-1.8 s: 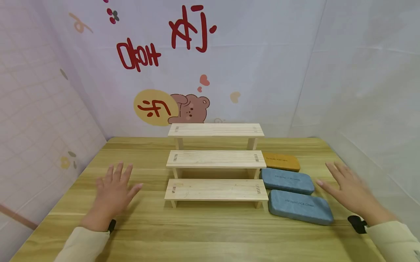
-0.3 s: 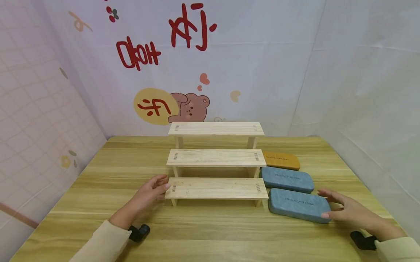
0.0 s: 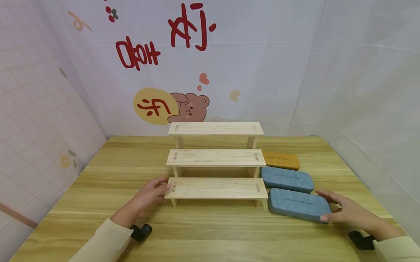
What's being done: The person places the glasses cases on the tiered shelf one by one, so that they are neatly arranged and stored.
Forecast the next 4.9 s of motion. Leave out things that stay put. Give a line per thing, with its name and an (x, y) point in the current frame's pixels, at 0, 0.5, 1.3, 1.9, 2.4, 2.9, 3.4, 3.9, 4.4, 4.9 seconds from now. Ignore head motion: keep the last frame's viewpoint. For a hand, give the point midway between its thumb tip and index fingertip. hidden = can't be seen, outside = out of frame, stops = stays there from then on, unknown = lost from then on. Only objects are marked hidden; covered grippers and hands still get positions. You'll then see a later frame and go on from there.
blue glasses case: (300, 205) (300, 205) (301, 205) (307, 202) (313, 190) (303, 173) (287, 156) (273, 139) (259, 128) (239, 123)
right hand: (321, 204) (318, 206) (320, 207) (328, 203) (335, 192) (324, 175) (305, 158) (291, 140) (276, 129) (256, 121)

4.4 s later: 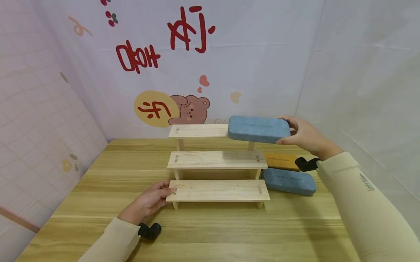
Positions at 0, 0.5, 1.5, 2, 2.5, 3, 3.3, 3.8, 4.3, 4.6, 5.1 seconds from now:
blue glasses case: (259, 130) (240, 124) (222, 124) stops
right hand: (277, 130) (257, 122) (238, 121) (237, 123) (237, 123) (241, 118) (252, 115) (276, 124) (294, 139) (303, 150) (306, 168)

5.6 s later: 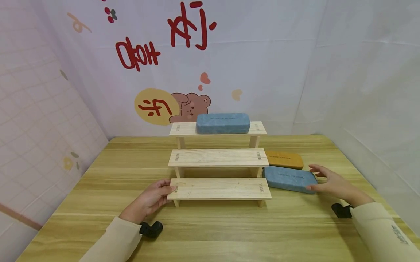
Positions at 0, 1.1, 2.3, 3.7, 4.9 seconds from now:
blue glasses case: (291, 180) (291, 180) (294, 176) (308, 160) (272, 153)
right hand: (310, 177) (309, 182) (314, 176) (331, 160) (292, 153)

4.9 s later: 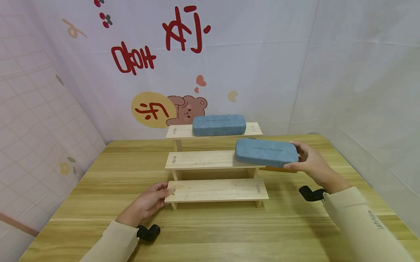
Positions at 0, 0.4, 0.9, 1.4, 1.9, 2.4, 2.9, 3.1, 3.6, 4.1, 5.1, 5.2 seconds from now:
blue glasses case: (266, 154) (252, 152) (238, 152) (230, 152) (224, 153) stops
right hand: (288, 153) (272, 152) (258, 151) (248, 150) (243, 149) (241, 149) (239, 151) (239, 152) (239, 153) (240, 150) (276, 146) (279, 146)

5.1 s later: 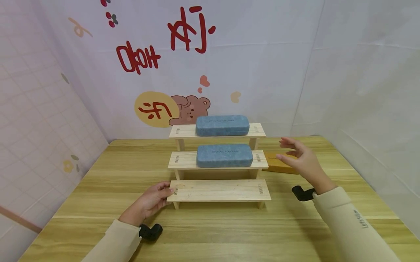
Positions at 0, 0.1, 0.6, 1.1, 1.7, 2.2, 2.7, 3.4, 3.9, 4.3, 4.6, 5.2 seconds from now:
orange glasses case: (282, 164) (282, 164) (282, 164) (282, 164) (282, 164) (281, 159) (280, 158) (281, 158) (282, 157) (284, 155) (291, 153) (307, 153)
right hand: (279, 147) (282, 147) (292, 146) (297, 149) (296, 156) (295, 161) (296, 163) (294, 164) (293, 164) (299, 161) (308, 160) (324, 160)

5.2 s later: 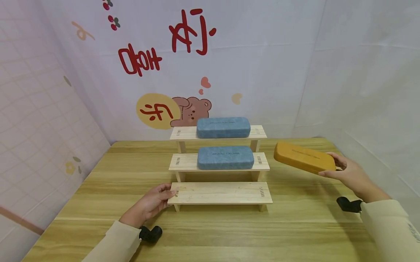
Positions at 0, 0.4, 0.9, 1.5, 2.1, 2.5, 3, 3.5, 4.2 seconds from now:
orange glasses case: (304, 158) (308, 161) (300, 169) (275, 186) (252, 190) (238, 192) (230, 190) (225, 190) (223, 190)
right hand: (326, 162) (328, 166) (322, 173) (297, 188) (273, 191) (258, 193) (248, 192) (242, 192) (242, 190)

